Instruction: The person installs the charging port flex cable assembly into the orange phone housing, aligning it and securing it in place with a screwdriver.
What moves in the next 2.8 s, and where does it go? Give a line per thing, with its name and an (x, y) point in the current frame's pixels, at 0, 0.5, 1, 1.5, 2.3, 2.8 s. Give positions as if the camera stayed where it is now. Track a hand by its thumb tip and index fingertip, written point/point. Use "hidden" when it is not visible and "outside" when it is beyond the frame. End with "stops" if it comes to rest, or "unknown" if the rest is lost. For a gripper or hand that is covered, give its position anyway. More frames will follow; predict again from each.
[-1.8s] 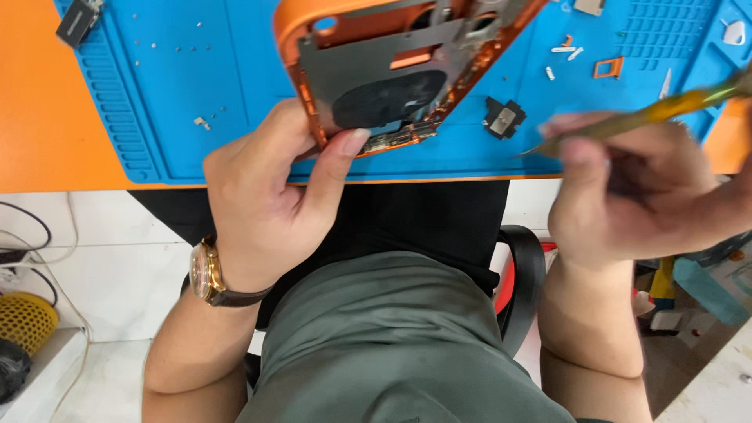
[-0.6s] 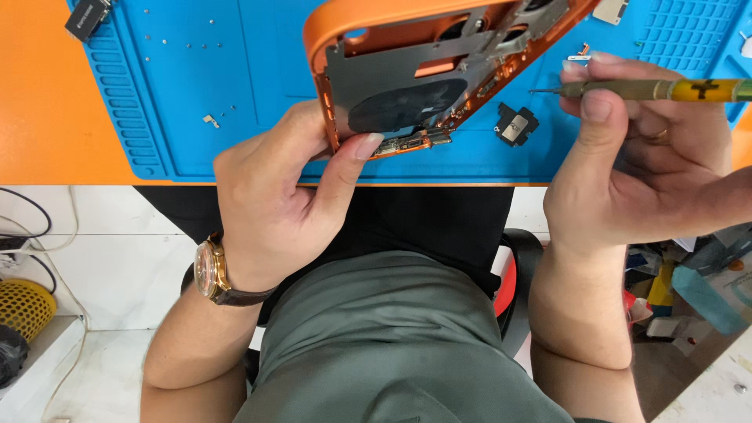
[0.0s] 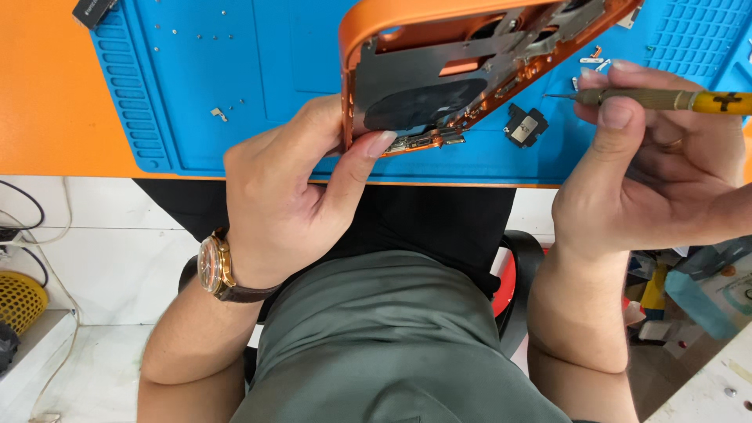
orange phone housing: (452, 66) (442, 70) (444, 67) (447, 69) (432, 67) (425, 76)
yellow and brass screwdriver: (660, 100) (529, 180) (465, 165) (452, 168) (417, 148) (416, 153)
left hand: (375, 139)/(370, 126) (375, 127)/(373, 90) (380, 129)/(379, 88) (379, 130)/(381, 89) (374, 132)/(371, 93) (368, 135)/(371, 97)
right hand: (641, 96)/outside (473, 167)/(493, 153) (438, 151)/(523, 184) (430, 153)/(500, 193) (429, 149)/(461, 132) (441, 154)/(464, 127)

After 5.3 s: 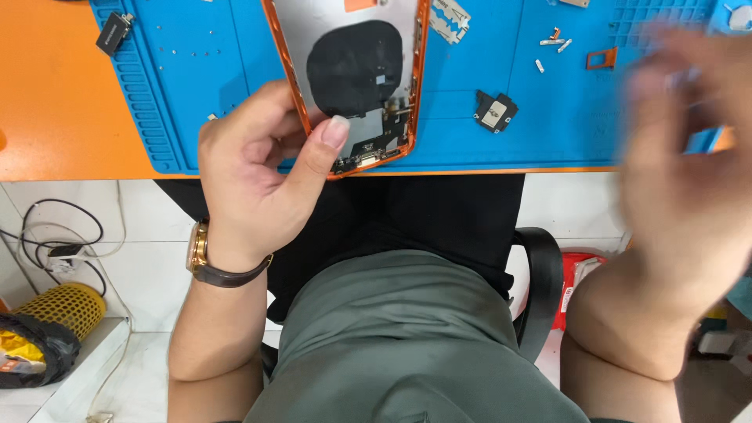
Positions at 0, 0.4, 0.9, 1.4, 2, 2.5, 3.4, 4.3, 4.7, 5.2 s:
orange phone housing: (353, 65) (375, 106) (371, 120) (370, 122) (365, 114) (343, 114) stops
black speaker module: (495, 113) (495, 113) (495, 113) (495, 113) (492, 121) (493, 130) (494, 134) (378, 194) (376, 196) (386, 193)
left hand: (340, 124)/(336, 103) (364, 181)/(371, 146) (353, 190)/(305, 107) (324, 173)/(341, 130) (309, 163)/(339, 115) (376, 234)/(364, 215) (386, 194)/(383, 205) (383, 198)/(361, 165) (382, 200)/(364, 164) (385, 197)/(377, 180)

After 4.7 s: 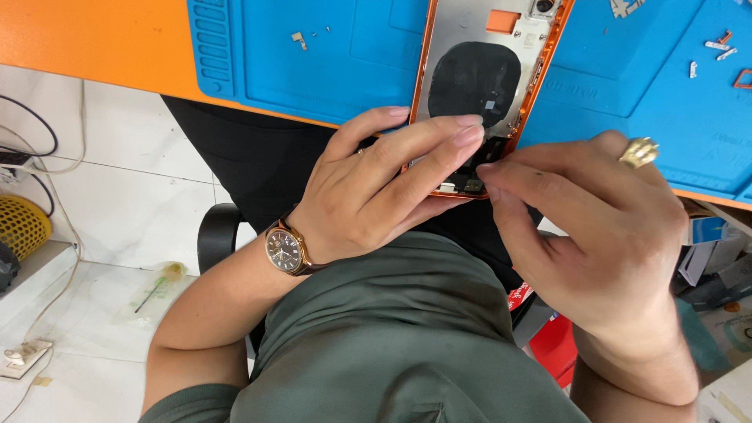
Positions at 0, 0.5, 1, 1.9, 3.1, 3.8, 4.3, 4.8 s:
left hand: (466, 184)/(470, 139) (463, 180)/(469, 160) (465, 182)/(457, 163) (460, 174)/(458, 164) (466, 171)/(471, 162) (472, 169)/(478, 158) (466, 173)/(470, 160) (469, 174)/(462, 164)
right hand: (499, 162)/(489, 175) (498, 159)/(500, 154) (500, 163)/(493, 161) (480, 200)/(500, 162) (482, 191)/(498, 160) (482, 193)/(505, 168) (479, 174)/(482, 177) (594, 130)/(594, 147)

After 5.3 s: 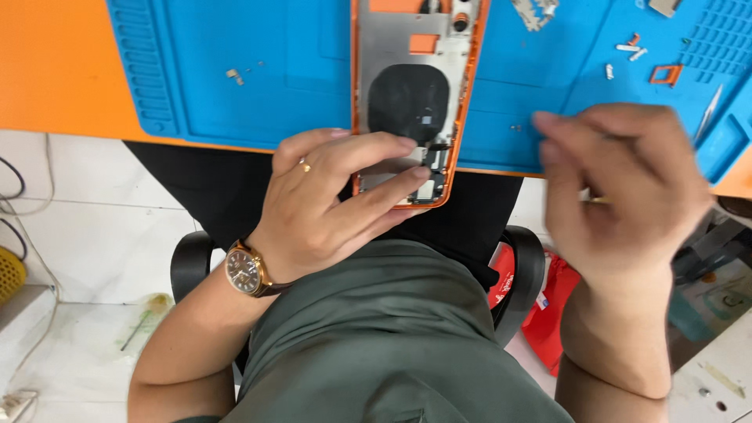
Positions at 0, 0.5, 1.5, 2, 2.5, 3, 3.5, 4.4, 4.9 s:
silver screwdriver with blue cap: hidden hidden hidden hidden hidden hidden (689, 165) (696, 157) (694, 146)
left hand: (418, 189)/(423, 173) (426, 202)/(426, 172) (416, 216)/(414, 178) (415, 220)/(412, 182) (429, 198)/(436, 176) stops
right hand: (559, 127)/(542, 120) (561, 157)/(522, 140) outside outside unknown

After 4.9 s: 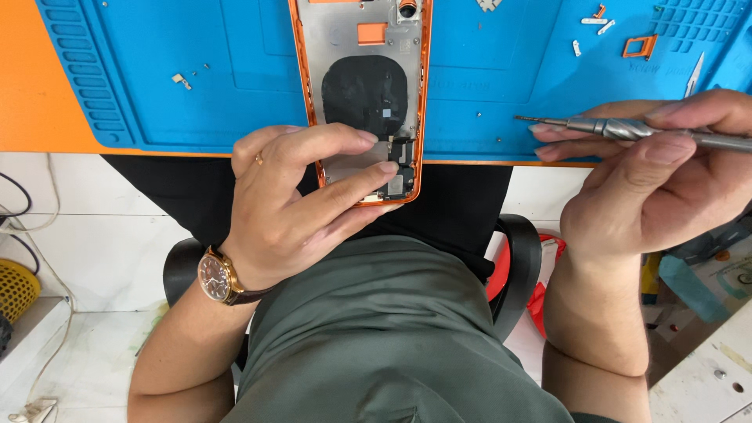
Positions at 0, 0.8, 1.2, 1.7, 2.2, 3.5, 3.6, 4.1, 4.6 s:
silver screwdriver with blue cap: (646, 132) (493, 269) (485, 261) (482, 268) (463, 265) (440, 238) (441, 244) (600, 336) (450, 252)
left hand: (392, 196)/(389, 168) (384, 179)/(389, 166) (388, 176)/(383, 168) (381, 172)/(378, 168) (359, 186)/(368, 175) (374, 213)/(370, 176) (377, 214)/(373, 175) (392, 203)/(378, 174) (394, 189)/(395, 199)
right hand: (680, 137)/(664, 119) (479, 232)/(498, 265) (468, 252)/(494, 256) (459, 265)/(477, 263) (446, 273)/(430, 235) (428, 262)/(491, 272) (411, 276)/(514, 303) (575, 345)/(576, 286) (438, 256)/(417, 193)

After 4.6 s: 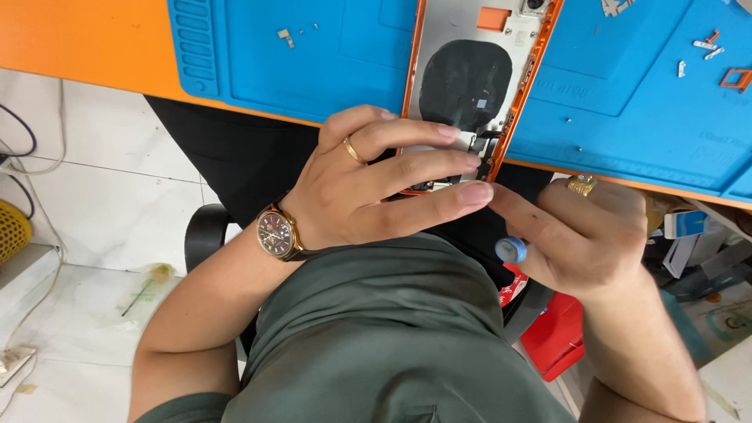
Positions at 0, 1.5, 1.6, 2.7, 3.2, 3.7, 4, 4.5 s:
silver screwdriver with blue cap: (517, 250) (716, 198) (713, 196) (652, 254) (630, 270) (623, 270) (620, 264) (586, 283)
tiny screw: (568, 120) (568, 120) (568, 120) (523, 206) (497, 225) (494, 218) (494, 214) (465, 208)
left hand: (476, 179)/(490, 188) (474, 193)/(477, 172) (476, 194)/(477, 172) (508, 251)/(495, 209) (501, 226)/(497, 215) (500, 210)/(485, 205) (502, 210)/(486, 199) (481, 219)/(464, 149)
right hand: (507, 252)/(487, 188) outside/(725, 176) outside/(710, 172) (724, 307)/(686, 251) (697, 331)/(649, 230) (681, 325)/(557, 234) (679, 316)/(579, 236) (621, 300)/(607, 265)

